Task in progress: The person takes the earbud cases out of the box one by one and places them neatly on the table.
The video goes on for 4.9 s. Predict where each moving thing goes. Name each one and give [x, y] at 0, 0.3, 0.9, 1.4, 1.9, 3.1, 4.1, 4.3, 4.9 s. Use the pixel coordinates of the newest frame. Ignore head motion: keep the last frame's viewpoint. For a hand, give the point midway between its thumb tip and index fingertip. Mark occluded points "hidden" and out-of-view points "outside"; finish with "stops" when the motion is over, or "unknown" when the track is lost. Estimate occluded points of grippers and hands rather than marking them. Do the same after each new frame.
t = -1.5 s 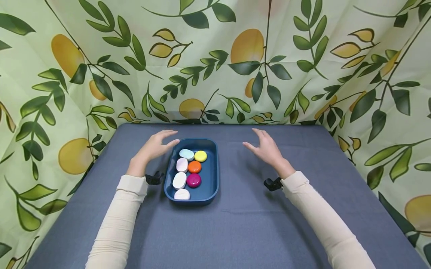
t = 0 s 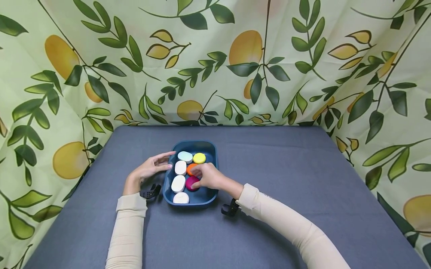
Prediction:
magenta round earbud case: [193, 183] [192, 183] [192, 185] [193, 184] [198, 170] [235, 158] stops
right hand: [191, 181] [191, 183] [191, 188] [190, 186] [199, 171] [238, 159] [238, 150] [231, 153] [200, 184]

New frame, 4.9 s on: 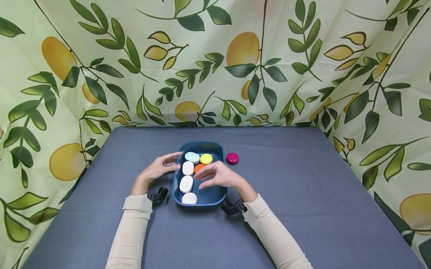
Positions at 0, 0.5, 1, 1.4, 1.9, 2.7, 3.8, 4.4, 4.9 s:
pale pink round earbud case: [189, 199] [189, 199] [188, 199] [190, 199] [193, 197] [212, 167] [245, 155] [247, 158] [246, 158]
right hand: [198, 185] [192, 197] [192, 201] [192, 202] [193, 200] [213, 168] [248, 156] [250, 159] [250, 159]

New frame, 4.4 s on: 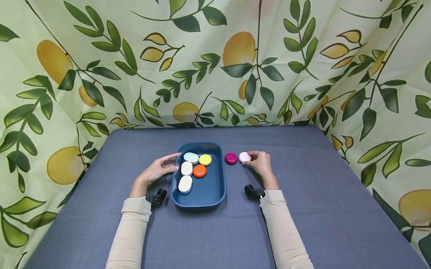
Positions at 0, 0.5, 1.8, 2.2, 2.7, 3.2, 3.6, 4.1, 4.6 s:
white oval earbud case: [185, 184] [185, 184] [185, 184] [185, 184] [185, 184] [185, 184] [185, 191] [184, 194] [186, 197]
right hand: [248, 159] [248, 159] [229, 153] [211, 163] [193, 180] [188, 186] [189, 190] [187, 195] [189, 197]

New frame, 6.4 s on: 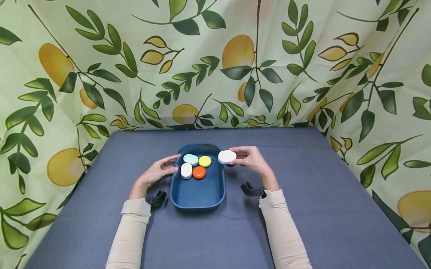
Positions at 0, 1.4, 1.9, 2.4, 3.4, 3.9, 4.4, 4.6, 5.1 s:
white oval earbud case: [227, 157] [259, 159] stops
right hand: [232, 158] [265, 159] [266, 159] [265, 152] [212, 158] [193, 152] [191, 157] stops

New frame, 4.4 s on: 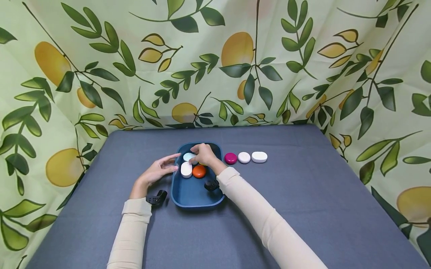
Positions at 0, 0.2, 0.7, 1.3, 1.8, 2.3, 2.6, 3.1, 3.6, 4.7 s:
light blue oval earbud case: [190, 158] [190, 158] [190, 158] [190, 155] [191, 155] [205, 157] [221, 156] [233, 165] [233, 171] [233, 169]
right hand: [191, 156] [190, 158] [192, 158] [192, 155] [193, 154] [209, 156] [226, 156] [238, 165] [238, 171] [238, 169]

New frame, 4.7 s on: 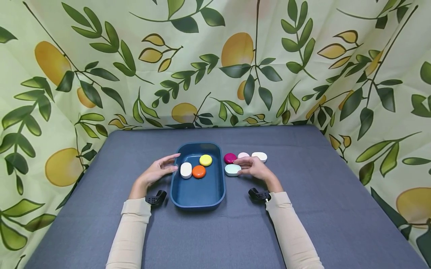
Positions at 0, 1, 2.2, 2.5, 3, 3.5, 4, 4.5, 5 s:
pinkish white oval earbud case: [186, 170] [186, 170] [186, 170] [186, 170] [186, 173] [187, 173] [186, 171] [192, 167] [208, 160]
right hand: [238, 169] [225, 163] [185, 167] [186, 169] [187, 172] [189, 174] [190, 172] [196, 167] [214, 162]

